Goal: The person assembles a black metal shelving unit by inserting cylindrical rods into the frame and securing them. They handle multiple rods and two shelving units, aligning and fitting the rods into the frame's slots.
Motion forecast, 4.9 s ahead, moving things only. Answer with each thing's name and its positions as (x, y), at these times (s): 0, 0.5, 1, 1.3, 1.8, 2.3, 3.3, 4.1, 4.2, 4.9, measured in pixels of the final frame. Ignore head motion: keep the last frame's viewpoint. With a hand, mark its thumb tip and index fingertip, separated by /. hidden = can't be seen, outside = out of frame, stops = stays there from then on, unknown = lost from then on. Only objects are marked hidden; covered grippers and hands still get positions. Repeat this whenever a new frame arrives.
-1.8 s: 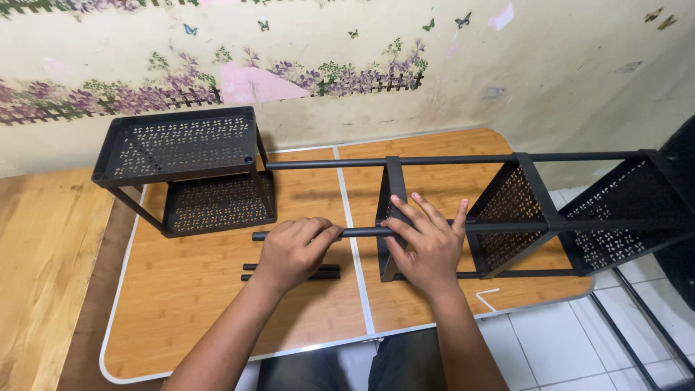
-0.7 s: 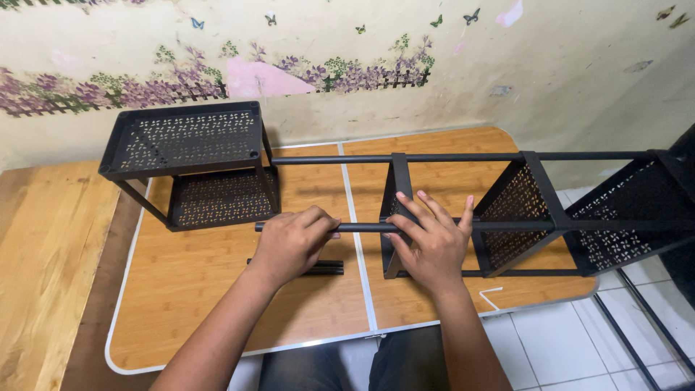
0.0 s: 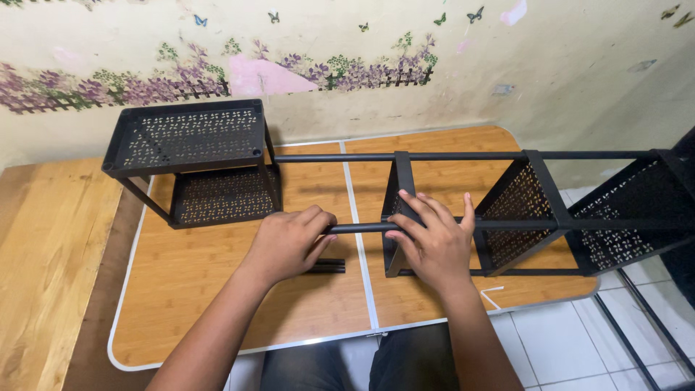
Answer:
black three-tier shelving unit: (539, 214) (539, 217) (526, 221) stops
black cylindrical rod: (328, 229) (310, 227) (293, 265) (299, 273) (305, 280) (304, 273) (304, 272) (303, 270) (302, 271) (308, 266)
pair of black cylindrical rods: (298, 266) (298, 266) (298, 266) (299, 265) (304, 267) (304, 263) (305, 263) (305, 261) (303, 262) (311, 258)
left hand: (334, 238)/(328, 226) (296, 231)/(279, 217) (259, 271)/(248, 260) (268, 282)/(259, 272) (279, 286)/(270, 275) (276, 280)/(271, 271) (272, 279)/(266, 257) (278, 283)/(264, 253) (281, 284)/(263, 252) (373, 227)/(365, 197)
right hand: (386, 235)/(393, 222) (377, 237)/(380, 229) (339, 267)/(342, 254) (340, 277)/(341, 266) (342, 290)/(345, 280) (344, 285)/(344, 276) (352, 282)/(346, 266) (350, 286)/(343, 268) (345, 291)/(339, 273) (451, 217)/(468, 198)

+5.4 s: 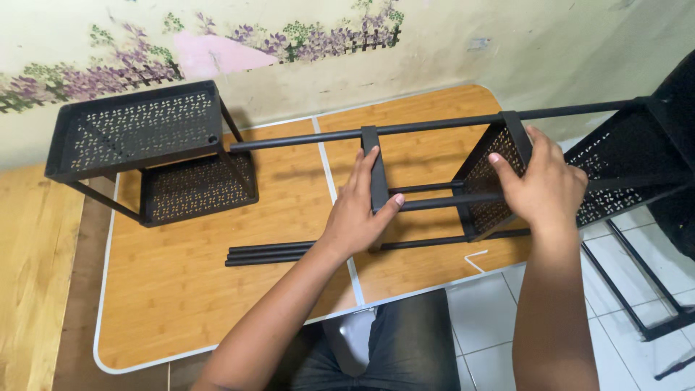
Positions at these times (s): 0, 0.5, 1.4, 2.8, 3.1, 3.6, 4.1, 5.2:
black three-tier shelving unit: (516, 174) (523, 198) (503, 199) (522, 206) stops
black cylindrical rod: (296, 140) (296, 140) (287, 187) (287, 205) (287, 200) (287, 191) (286, 187) (282, 190)
left hand: (403, 195)/(372, 142) (397, 240)/(377, 180) (327, 213)/(331, 193) (342, 214)/(359, 191) (339, 209)/(358, 183) (352, 194)/(359, 179) (350, 192)/(356, 172) (339, 194)/(355, 176)
right hand: (495, 159)/(535, 128) (522, 205)/(557, 177) (485, 242)/(527, 220) (367, 221)/(376, 163) (369, 217)/(380, 159) (370, 212)/(381, 154) (365, 206)/(378, 150) (364, 218)/(371, 156)

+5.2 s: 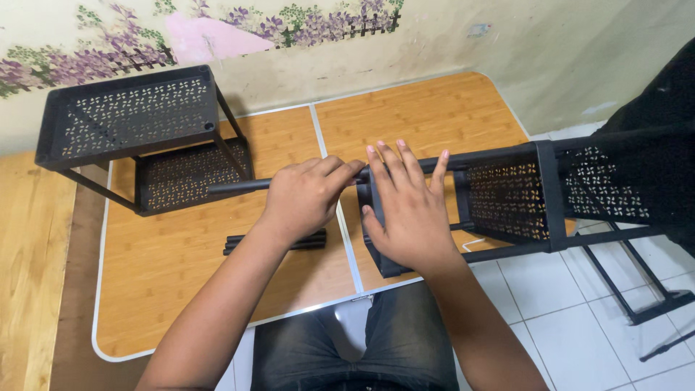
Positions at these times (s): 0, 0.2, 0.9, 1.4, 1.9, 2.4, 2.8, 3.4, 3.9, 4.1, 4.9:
black cylindrical rod: (283, 182) (284, 180) (284, 177) (287, 173) (288, 172) (290, 166) stops
left hand: (340, 186)/(358, 168) (338, 186)/(357, 166) (355, 173)/(360, 163) (356, 168)/(342, 164) (358, 171)/(355, 159) (360, 165)/(347, 162) (361, 163)/(346, 163) (357, 169)/(353, 151) (358, 162)/(354, 154) (357, 160)/(353, 154) (356, 154)/(354, 161)
right hand: (367, 211)/(374, 148) (367, 209)/(374, 144) (367, 209)/(376, 143) (370, 205)/(379, 139) (370, 204)/(380, 136) (369, 202)/(381, 134) (370, 200)/(381, 133) stops

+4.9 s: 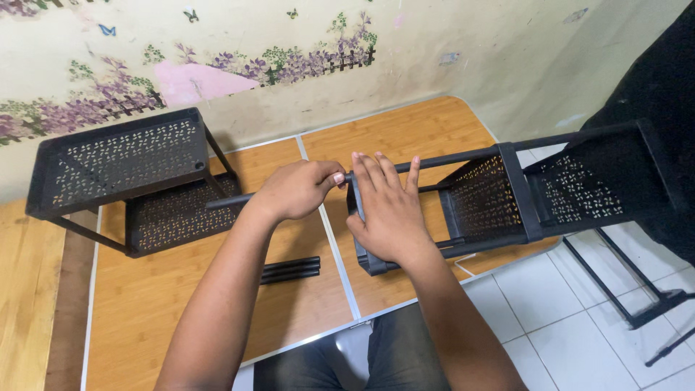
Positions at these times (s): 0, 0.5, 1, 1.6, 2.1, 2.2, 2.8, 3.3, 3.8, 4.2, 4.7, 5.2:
left hand: (340, 178)/(339, 185) (345, 191)/(340, 171) (346, 183)/(339, 177) (347, 175)/(341, 173) (345, 179)/(331, 180) (340, 189)/(333, 173) (338, 181)/(338, 170) (340, 175)/(336, 173) (343, 171)/(338, 182) (338, 186)/(336, 170) (339, 181)/(343, 167) (346, 183)/(339, 176)

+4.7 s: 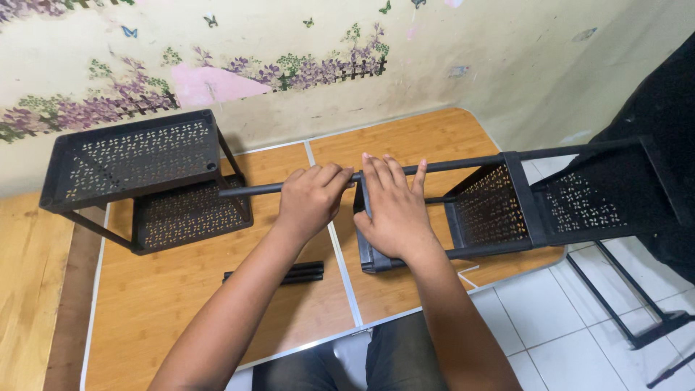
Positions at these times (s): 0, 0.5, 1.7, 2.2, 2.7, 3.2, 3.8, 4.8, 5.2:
black cylindrical rod: (288, 186) (288, 186) (287, 187) (287, 184) (288, 185) (286, 187) (287, 183) (291, 172) (288, 169)
left hand: (347, 184)/(351, 171) (354, 187)/(346, 179) (346, 186)/(349, 170) (350, 184)/(348, 174) (353, 183)/(345, 180) (345, 187)/(342, 176) (345, 182)/(347, 171) (343, 170)/(341, 160) (340, 163)/(338, 159)
right hand: (361, 215)/(370, 157) (362, 216)/(369, 157) (361, 214)/(368, 155) (361, 213)/(368, 155) (360, 214)/(367, 155) (359, 214)/(367, 156) (360, 212)/(368, 155) (358, 198)/(368, 144) (354, 191)/(366, 140)

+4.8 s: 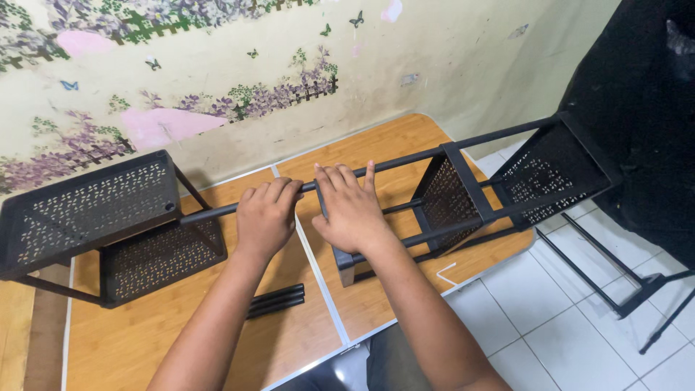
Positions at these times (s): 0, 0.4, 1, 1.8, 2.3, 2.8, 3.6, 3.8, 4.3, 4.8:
black three-tier shelving unit: (458, 198) (454, 196) (454, 198) (450, 197) (450, 197) (448, 197) (451, 201) (451, 199) (445, 199) (438, 198)
black cylindrical rod: (250, 203) (248, 201) (252, 195) (250, 196) (251, 198) (252, 198) (243, 209) (249, 219) (234, 274) (233, 303)
left hand: (301, 194)/(298, 184) (298, 187)/(297, 184) (300, 180)/(298, 177) (302, 186)/(297, 181) (299, 176)/(297, 194) (302, 190)/(287, 184) (283, 186)/(278, 199) (281, 192)/(277, 193) (268, 263)/(266, 254) (272, 298)/(271, 289)
right hand: (320, 218)/(322, 165) (317, 212)/(321, 161) (316, 207)/(321, 158) (315, 207)/(320, 158) (316, 206)/(319, 161) (316, 206)/(317, 162) (318, 207)/(319, 164) (318, 201)/(316, 166) (317, 204)/(316, 178) (287, 300)/(273, 287)

